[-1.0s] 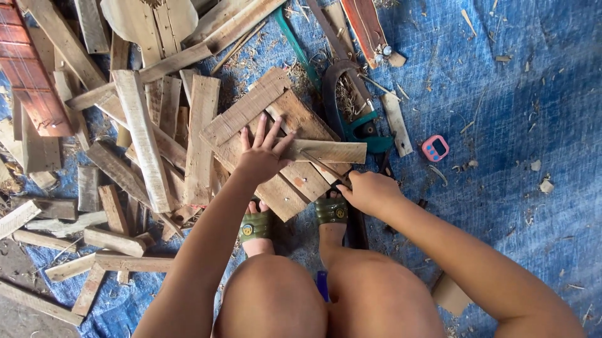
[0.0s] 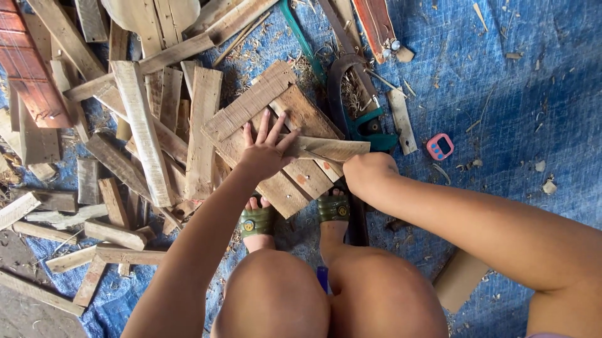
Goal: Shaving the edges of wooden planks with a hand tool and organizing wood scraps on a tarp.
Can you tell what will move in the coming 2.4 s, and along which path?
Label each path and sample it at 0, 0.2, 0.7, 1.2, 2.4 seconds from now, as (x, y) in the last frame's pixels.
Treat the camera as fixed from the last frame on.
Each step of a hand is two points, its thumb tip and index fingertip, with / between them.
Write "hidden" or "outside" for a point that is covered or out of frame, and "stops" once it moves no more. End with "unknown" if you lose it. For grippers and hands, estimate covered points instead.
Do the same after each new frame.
wood-handled metal chisel: (354, 169) (351, 175) (351, 182) (352, 185) (342, 192)
right hand: (341, 168)/(366, 181) (340, 177)/(362, 197) (331, 178)/(352, 193) (346, 183)/(361, 189) (325, 184)/(340, 203)

